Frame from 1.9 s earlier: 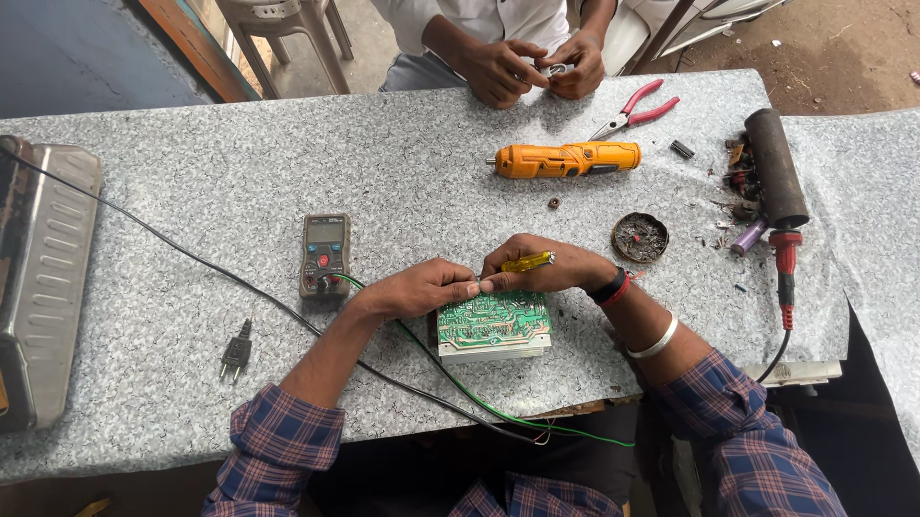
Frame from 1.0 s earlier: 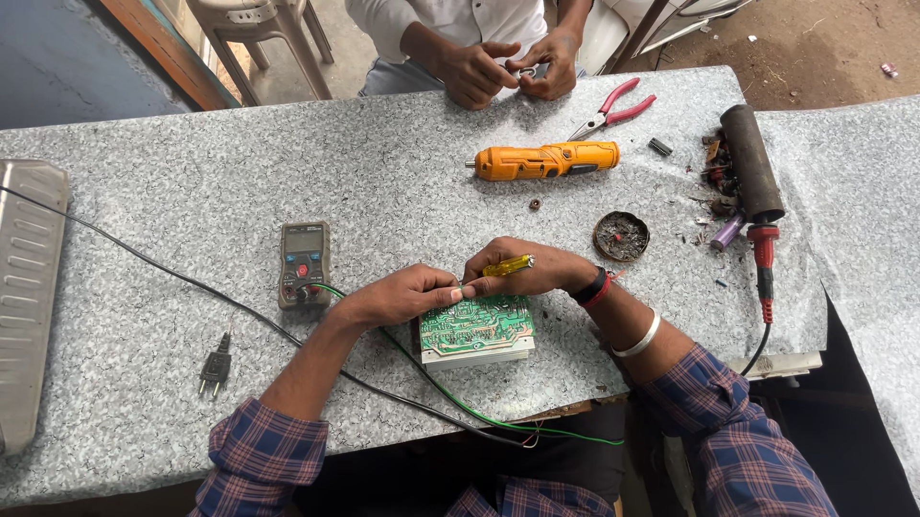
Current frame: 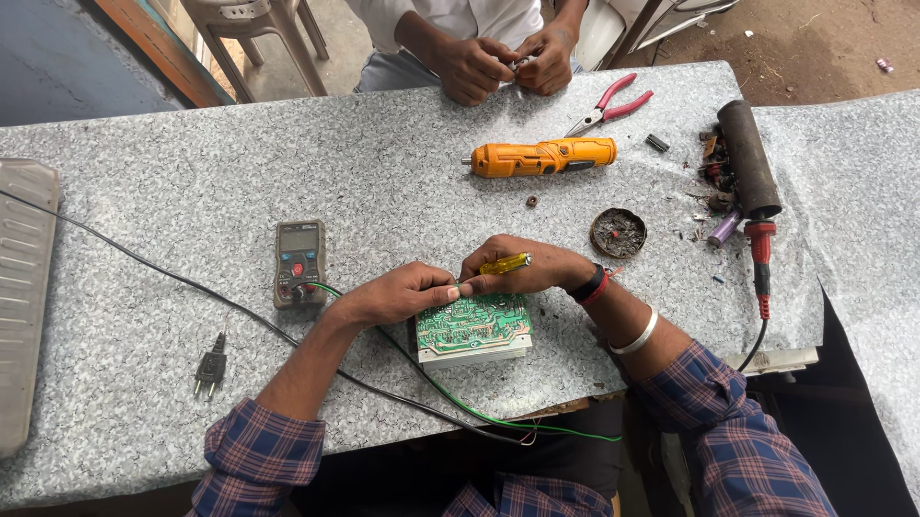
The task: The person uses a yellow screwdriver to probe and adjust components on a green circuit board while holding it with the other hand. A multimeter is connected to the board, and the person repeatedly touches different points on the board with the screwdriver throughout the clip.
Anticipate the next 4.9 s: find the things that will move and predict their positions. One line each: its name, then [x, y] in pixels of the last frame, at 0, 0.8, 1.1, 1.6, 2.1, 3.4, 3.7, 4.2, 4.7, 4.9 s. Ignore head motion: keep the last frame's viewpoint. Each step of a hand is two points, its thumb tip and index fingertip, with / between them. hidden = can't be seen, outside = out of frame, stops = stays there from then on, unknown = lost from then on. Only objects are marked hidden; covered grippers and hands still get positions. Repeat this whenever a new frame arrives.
left hand: [463, 292]/[443, 310] [462, 292]/[446, 308] [460, 292]/[443, 307] [459, 290]/[441, 304] [455, 293]/[442, 299] [449, 269]/[430, 293] [457, 281]/[439, 298] stops

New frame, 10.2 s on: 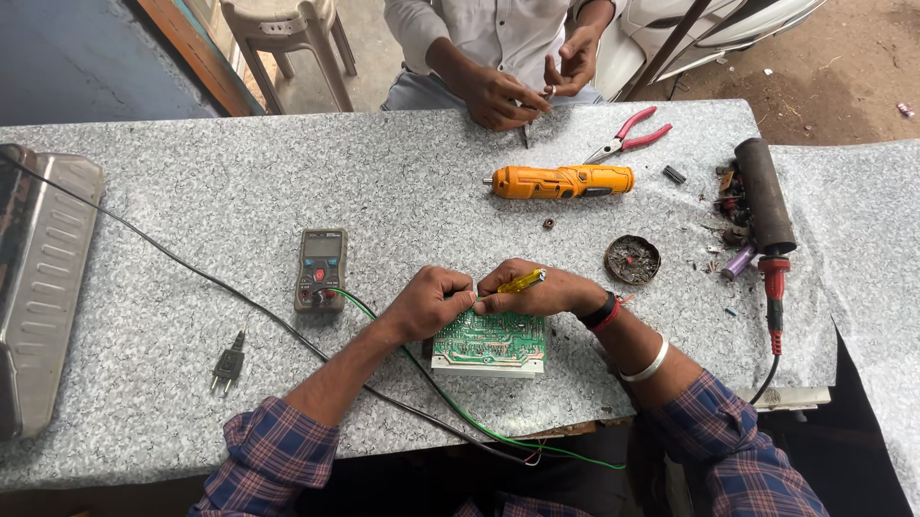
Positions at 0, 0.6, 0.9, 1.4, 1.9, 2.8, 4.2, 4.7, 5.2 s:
right hand: [478, 311]/[492, 318] [476, 312]/[488, 318] [477, 310]/[487, 314] [480, 313]/[497, 319] [479, 312]/[499, 317] [476, 306]/[482, 307] [481, 297]/[474, 295] [482, 297]/[475, 296] [484, 305]/[482, 304]

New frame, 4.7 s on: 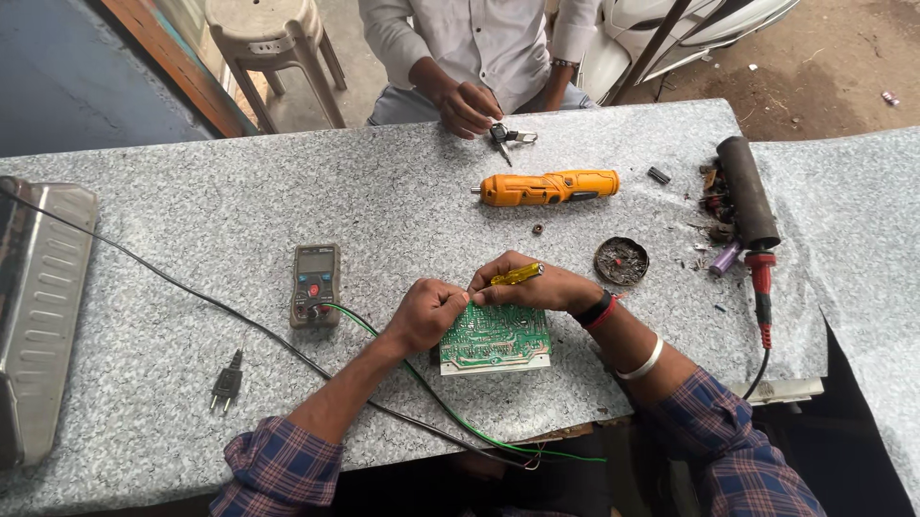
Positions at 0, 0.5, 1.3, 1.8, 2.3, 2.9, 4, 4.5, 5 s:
green circuit board: [494, 336] [492, 341] [492, 340] [490, 340] [490, 338] [491, 337] [483, 300] [488, 313] [491, 326]
yellow screwdriver: [513, 276] [509, 282] [508, 283] [510, 283] [510, 277] [512, 279] [534, 250] [554, 228] [538, 243]
left hand: [464, 297]/[442, 317] [466, 300]/[442, 317] [467, 298]/[444, 317] [472, 299]/[466, 322] [457, 302]/[436, 317] [463, 305]/[441, 317] [438, 245]/[459, 267] [461, 283]/[480, 283] [465, 298]/[487, 282]
right hand: [476, 303]/[469, 302] [479, 310]/[477, 309] [476, 310]/[472, 313] [474, 311]/[469, 312] [481, 301]/[467, 304] [487, 305]/[473, 309] [496, 263]/[483, 273] [535, 201]/[494, 234] [499, 263]/[493, 259]

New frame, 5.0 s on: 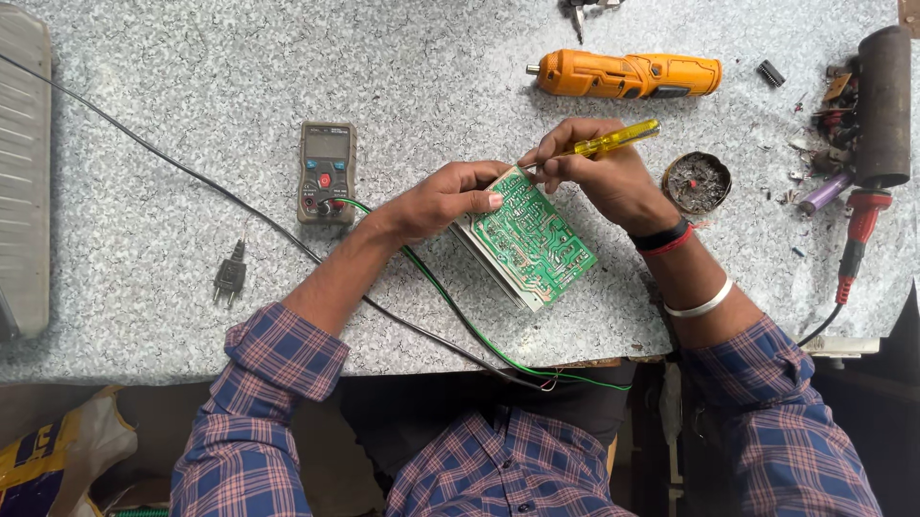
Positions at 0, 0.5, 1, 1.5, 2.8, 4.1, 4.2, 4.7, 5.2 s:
green circuit board: [526, 238] [520, 249] [516, 253] [520, 252] [515, 252] [498, 257] [499, 254] [505, 252] [507, 254]
yellow screwdriver: [601, 145] [595, 146] [599, 138] [597, 143] [581, 139] [569, 149] [570, 150] [575, 148] [583, 146]
left hand: [501, 203]/[528, 186] [498, 209]/[527, 193] [496, 213]/[530, 188] [497, 212]/[532, 189] [494, 207]/[523, 194] [481, 208]/[508, 192] [482, 208]/[509, 193] stops
right hand: [548, 165]/[540, 159] [542, 166]/[540, 163] [544, 163]/[546, 160] [545, 167]/[546, 163] [533, 171]/[531, 167] [525, 179]/[522, 171] [526, 178]/[521, 172] [526, 178]/[525, 171] [533, 176]/[531, 171]

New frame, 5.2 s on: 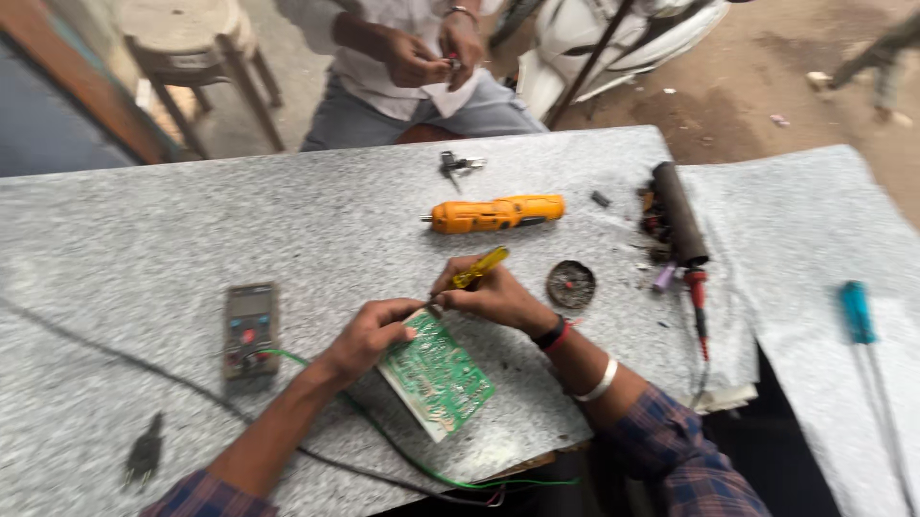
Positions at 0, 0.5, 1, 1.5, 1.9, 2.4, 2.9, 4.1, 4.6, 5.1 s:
green circuit board: [434, 373] [429, 384] [422, 387] [420, 388] [421, 389] [418, 389] [418, 389] [408, 366] [412, 378] [412, 378]
yellow screwdriver: [476, 271] [475, 273] [465, 298] [464, 301] [464, 302] [464, 300] [464, 300] [482, 287] stops
left hand: [409, 335]/[432, 316] [412, 323]/[418, 337] [386, 287]/[414, 337] [384, 290]/[410, 342] [386, 292]/[411, 342] [383, 292]/[410, 340] [379, 289]/[411, 339] [327, 269]/[406, 311] [337, 278]/[409, 322] [378, 299]/[414, 317]
right hand: [441, 302]/[439, 297] [437, 292]/[423, 291] [429, 320]/[426, 314] [431, 317]/[424, 314] [430, 318]/[425, 315] [430, 318]/[422, 314] [432, 316]/[420, 313] [443, 296]/[442, 303] stops

